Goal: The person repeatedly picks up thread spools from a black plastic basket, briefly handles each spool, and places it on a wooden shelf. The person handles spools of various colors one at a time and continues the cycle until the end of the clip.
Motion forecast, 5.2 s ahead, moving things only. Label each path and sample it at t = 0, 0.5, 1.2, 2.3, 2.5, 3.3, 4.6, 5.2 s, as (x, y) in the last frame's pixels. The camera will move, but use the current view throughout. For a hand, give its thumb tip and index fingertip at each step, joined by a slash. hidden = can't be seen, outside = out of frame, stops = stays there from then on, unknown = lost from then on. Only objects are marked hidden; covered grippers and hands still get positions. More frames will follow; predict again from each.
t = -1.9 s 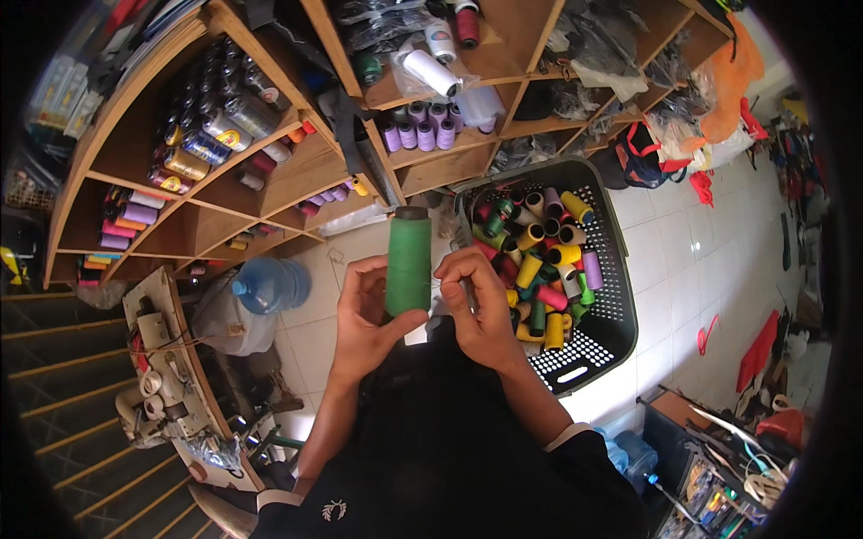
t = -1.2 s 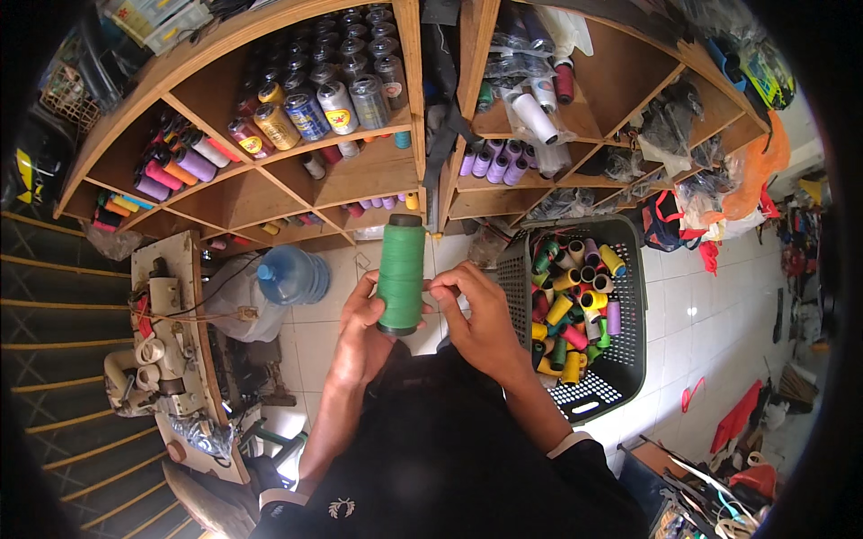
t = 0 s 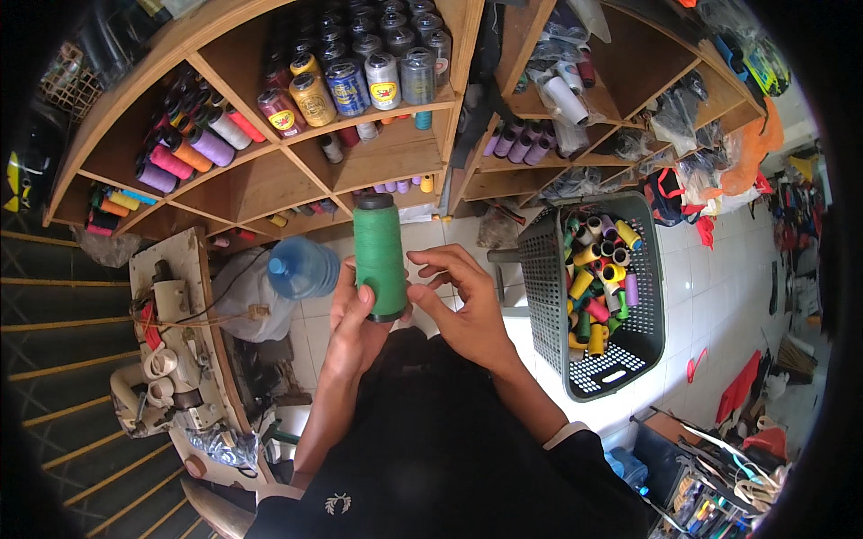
green thread spool: (380, 257) (415, 245) (482, 237) (489, 231) (492, 238) (446, 241) (476, 246) (500, 238)
left hand: (360, 286)/(374, 258) (417, 285)/(399, 246) (459, 262)/(468, 243) (456, 245)/(474, 234) (453, 251)/(484, 241) (473, 279)/(421, 248) (492, 290)/(446, 247) (508, 294)/(469, 246)
right hand: (414, 291)/(415, 261) (469, 293)/(469, 293) (501, 267)/(499, 270) (505, 264)/(505, 258) (503, 275)/(504, 246) (497, 276)/(502, 253) (542, 242)/(541, 232) (516, 259)/(518, 222)

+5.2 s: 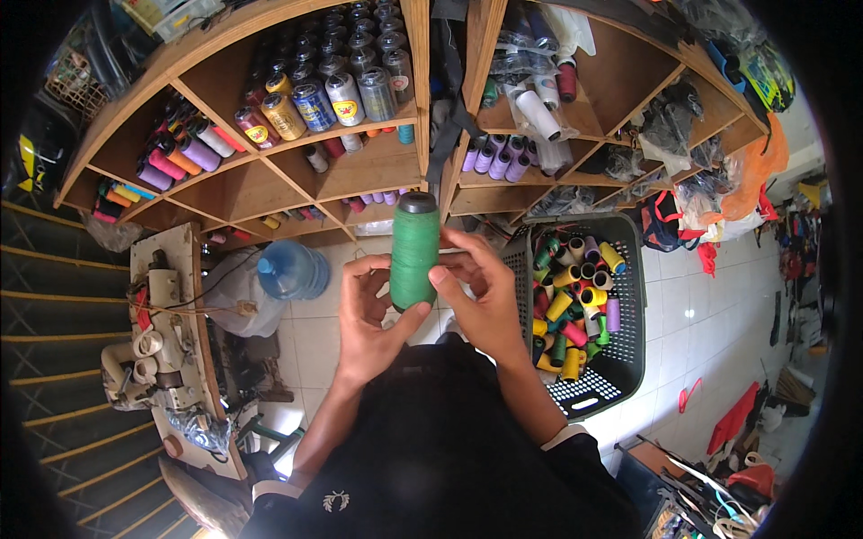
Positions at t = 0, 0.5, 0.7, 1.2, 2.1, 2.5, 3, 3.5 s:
green thread spool: (414, 252) (393, 253) (368, 249) (333, 234) (363, 142) (365, 134) stops
left hand: (429, 308)/(389, 259) (412, 297)/(370, 271) (395, 292)/(350, 268) (357, 269)/(333, 237) (370, 167)/(361, 142) (377, 156)/(363, 134) (371, 167)/(370, 147) (374, 167)/(373, 145)
right hand: (432, 274)/(440, 238) (420, 267)/(425, 257) (408, 262)/(410, 254) (344, 271)/(350, 230) (367, 152)/(377, 138) (375, 132)/(378, 126) (379, 161)/(376, 150) (378, 162)/(376, 151)

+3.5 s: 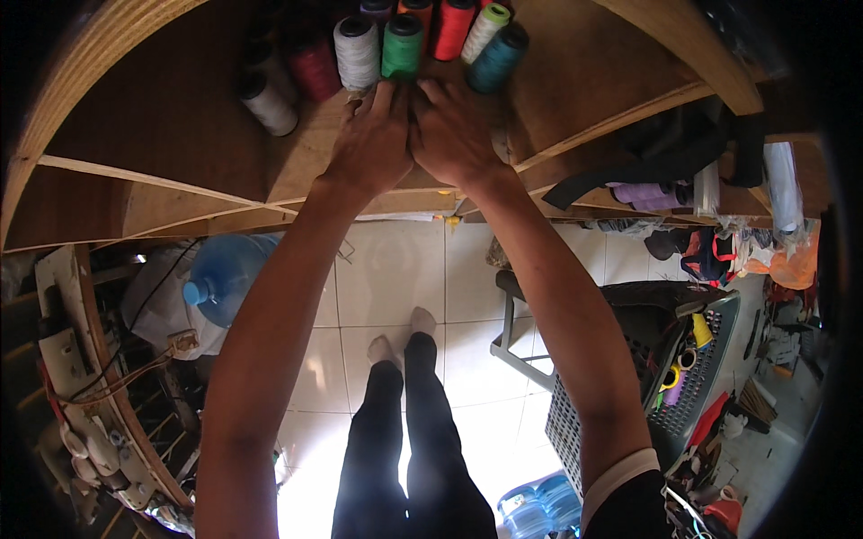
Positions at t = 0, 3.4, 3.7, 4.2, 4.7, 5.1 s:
lime green thread spool: hidden hidden (669, 362) (724, 449) (741, 474) (736, 464)
left hand: (403, 131)/(408, 83) (321, 441)/(320, 441) (373, 418)/(374, 425) (708, 474)/(702, 447) (725, 492)/(737, 453) (734, 490)/(738, 438)
right hand: (414, 121)/(412, 96) (647, 337)/(649, 342) (662, 373)/(662, 376) (706, 481)/(719, 457) (716, 508)/(726, 503) (687, 429)/(679, 431)

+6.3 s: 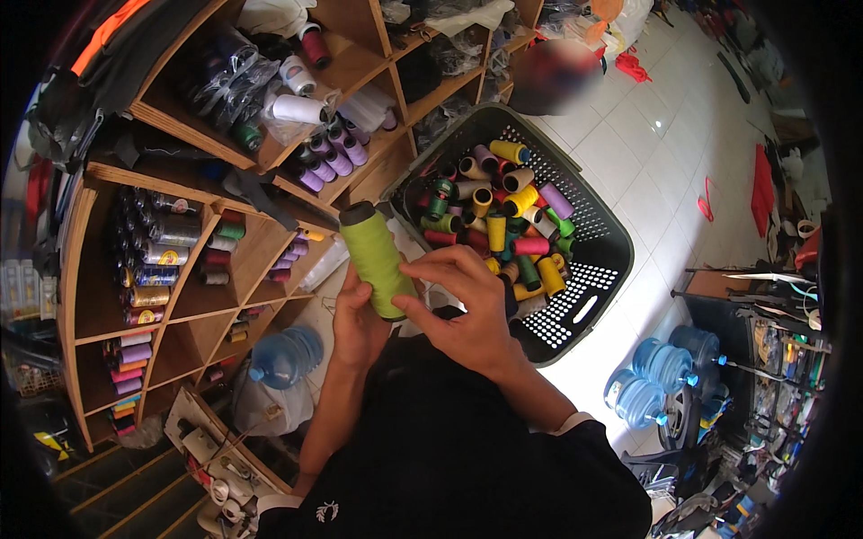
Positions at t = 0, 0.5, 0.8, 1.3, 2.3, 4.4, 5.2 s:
lime green thread spool: (378, 261) (363, 270) (367, 267) (369, 267) (376, 250) (362, 250) (370, 244)
left hand: (362, 287)/(389, 240) (340, 290)/(380, 248) (371, 287)/(364, 246) (402, 294)/(347, 253) (396, 293)/(354, 238) (386, 292)/(329, 255) (394, 285)/(343, 254)
right hand: (407, 296)/(410, 267) (514, 237)/(523, 226) (496, 241)/(506, 224) (395, 273)/(398, 260) (410, 262)/(409, 234) (522, 230)/(522, 228) (397, 256)/(401, 245)

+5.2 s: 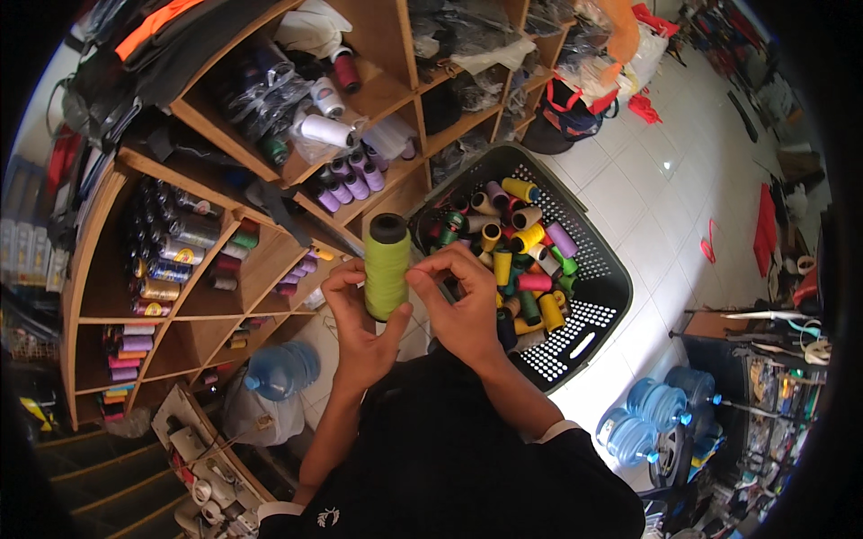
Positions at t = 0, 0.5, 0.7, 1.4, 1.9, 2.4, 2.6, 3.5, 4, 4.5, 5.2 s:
lime green thread spool: (387, 267) (361, 273) (359, 277) (363, 278) (341, 268) (328, 265) (313, 269) (263, 285) (252, 243) (246, 230) (247, 227)
left hand: (405, 307)/(362, 273) (382, 303)/(338, 272) (383, 309)/(339, 273) (366, 317)/(350, 271) (353, 310)/(333, 264) (344, 307)/(325, 264) (333, 310)/(326, 269) (293, 296)/(279, 289) (268, 248)/(256, 241) (263, 242)/(254, 231) (265, 239)/(260, 230)
right hand: (412, 280)/(417, 270) (410, 298)/(412, 297) (409, 284)/(414, 282) (403, 283)/(422, 271) (372, 277)/(377, 259) (367, 265)/(373, 256) (355, 271)/(358, 249) (298, 295)/(291, 280) (272, 250)/(269, 232) (265, 234)/(261, 217) (262, 235)/(264, 219)

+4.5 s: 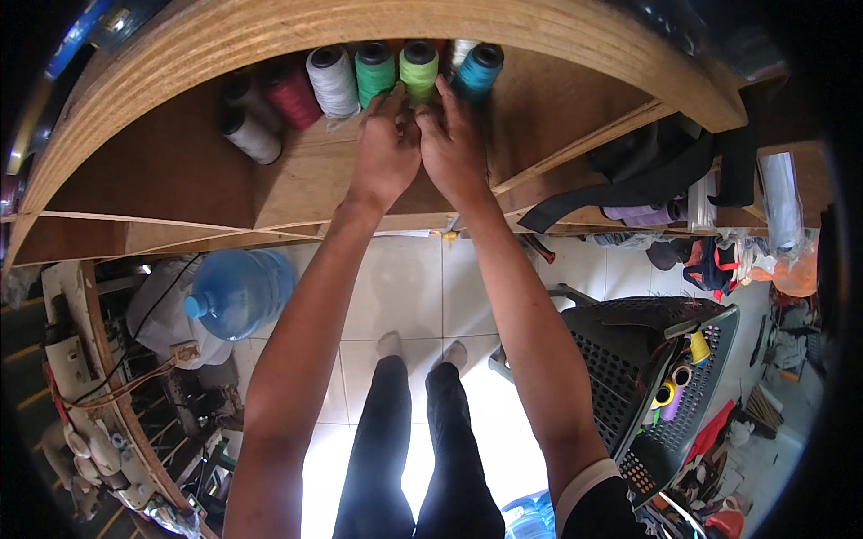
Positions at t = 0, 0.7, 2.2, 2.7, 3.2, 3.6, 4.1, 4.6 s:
lime green thread spool: (418, 71) (425, 68) (443, 86) stops
left hand: (408, 119)/(405, 85) (416, 116)/(415, 92) (404, 134)/(412, 122) (369, 441)/(386, 431) (339, 418)/(333, 408) (390, 384)/(381, 375) (337, 434)/(329, 424) (362, 446)/(356, 436)
right hand: (422, 110)/(440, 76) (421, 106)/(438, 84) (428, 142)/(444, 126) (421, 432)/(425, 415) (608, 457)/(608, 452) (550, 440)/(547, 430) (583, 414)/(591, 408) (623, 370)/(637, 361)

